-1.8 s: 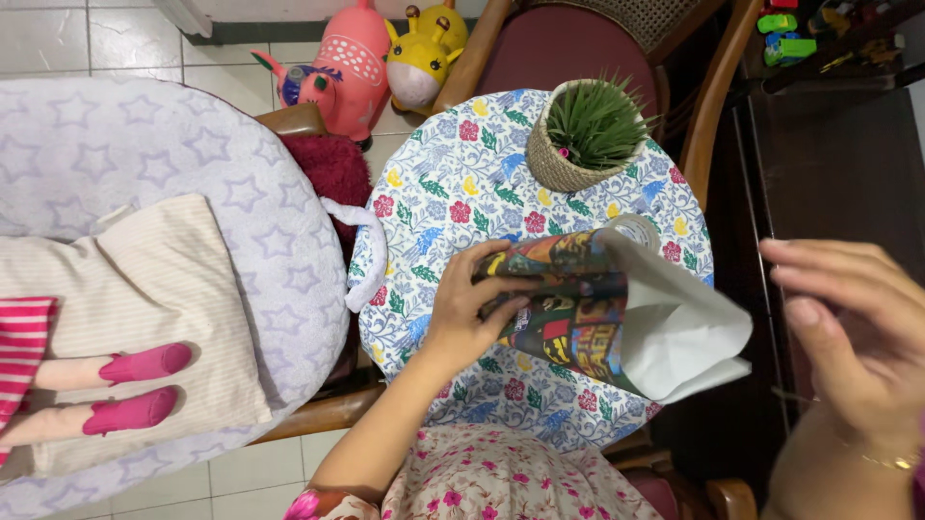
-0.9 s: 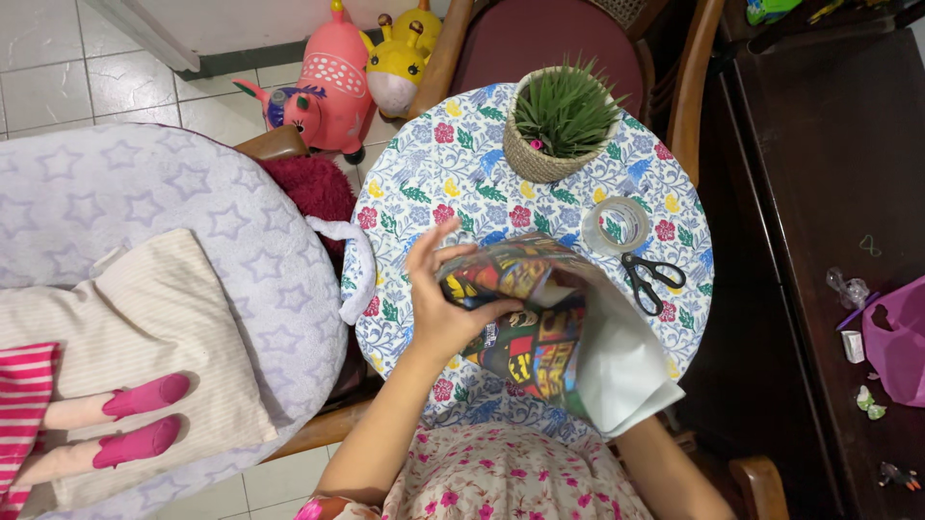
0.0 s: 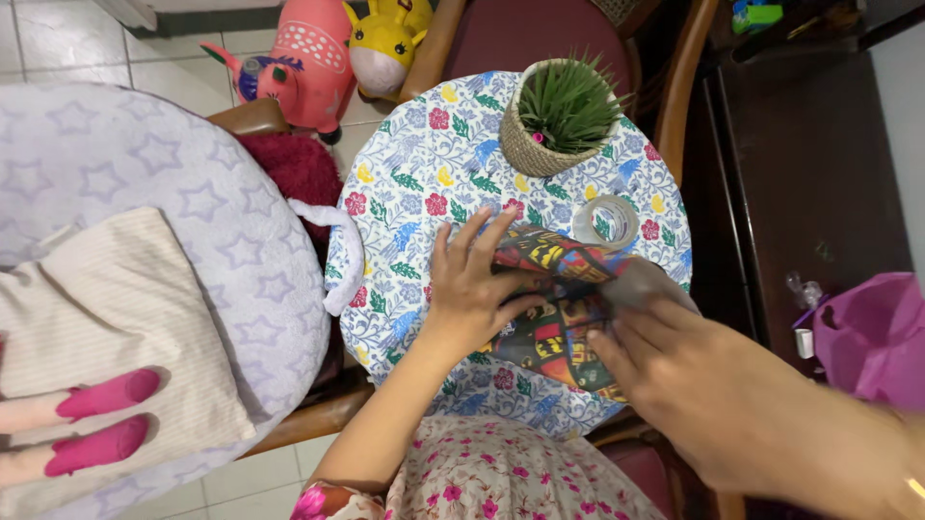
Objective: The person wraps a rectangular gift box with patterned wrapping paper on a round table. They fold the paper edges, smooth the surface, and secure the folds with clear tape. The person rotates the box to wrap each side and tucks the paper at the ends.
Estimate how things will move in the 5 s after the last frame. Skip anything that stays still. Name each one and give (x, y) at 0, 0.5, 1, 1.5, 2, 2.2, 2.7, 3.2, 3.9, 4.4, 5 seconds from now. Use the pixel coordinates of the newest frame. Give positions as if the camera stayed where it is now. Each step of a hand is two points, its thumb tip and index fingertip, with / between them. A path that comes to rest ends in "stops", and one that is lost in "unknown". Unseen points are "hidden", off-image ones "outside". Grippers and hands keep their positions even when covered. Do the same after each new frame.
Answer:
gift box in colorful comic-print wrapping paper: (556, 303) (543, 296) (568, 305) (547, 309) (546, 315) (544, 311) (537, 305) (523, 305) (534, 310) (517, 297) (517, 302)
left hand: (540, 307)/(530, 284) (547, 308)/(537, 283) (546, 335)/(526, 271) (532, 312)/(511, 291) (561, 358)/(527, 272) (554, 353)/(518, 288) (524, 288)/(521, 285) (509, 292)/(512, 267) (513, 362)/(502, 258) (507, 368)/(550, 340) (547, 384)/(527, 385)
right hand: (647, 396)/(586, 317) (710, 392)/(616, 319) (621, 325)/(648, 290) (570, 323)/(578, 306) (543, 341)/(552, 260) (531, 362)/(549, 289) (545, 363)/(539, 327) (543, 350)/(538, 323) (553, 367)/(580, 341) (564, 353)/(602, 335) (543, 361)/(547, 345)

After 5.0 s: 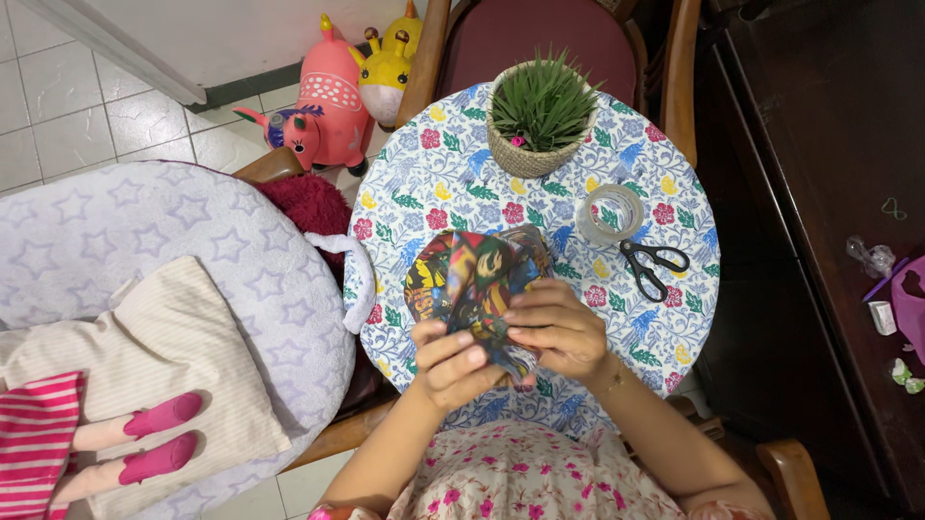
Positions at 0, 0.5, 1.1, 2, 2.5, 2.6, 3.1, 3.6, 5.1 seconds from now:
gift box in colorful comic-print wrapping paper: (480, 293) (481, 291) (478, 296) (497, 313) (497, 310) (495, 310) (497, 324) (508, 336) (486, 311)
left hand: (520, 368)/(500, 371) (500, 340)/(481, 346) (436, 348)/(402, 293) (457, 286)/(463, 275) (464, 280)/(470, 272) (464, 285)/(474, 272) (485, 282)/(491, 270) (487, 285)/(487, 277) (485, 282)/(489, 265)
right hand: (514, 346)/(513, 330) (517, 349)/(528, 319) (526, 332)/(528, 312) (515, 326)/(477, 271) (496, 313)/(473, 270) (496, 317)/(473, 273) (523, 323)/(507, 274) (548, 298)/(543, 277) (486, 263)/(483, 253)

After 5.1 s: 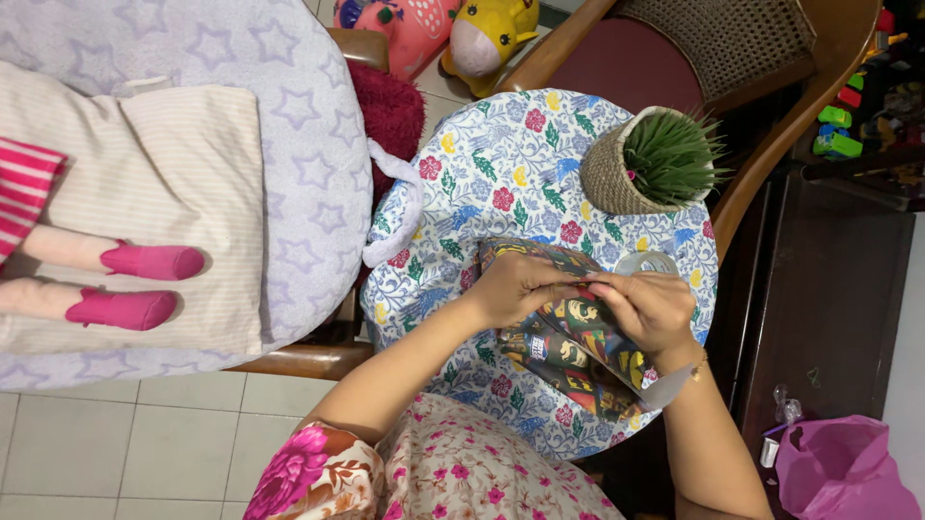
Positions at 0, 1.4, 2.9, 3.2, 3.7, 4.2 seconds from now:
gift box in colorful comic-print wrapping paper: (561, 325) (569, 320) (571, 310) (584, 322) stops
left hand: (570, 297)/(581, 284) (553, 390)/(560, 362) (565, 396)/(594, 381) (570, 381)/(586, 345) (548, 349)/(602, 286) (578, 307)/(600, 269)
right hand: (594, 285)/(597, 275) (649, 414)/(629, 402) (605, 422)/(656, 353) (655, 430)/(658, 427) (643, 417)/(640, 373) (577, 410)/(592, 389)

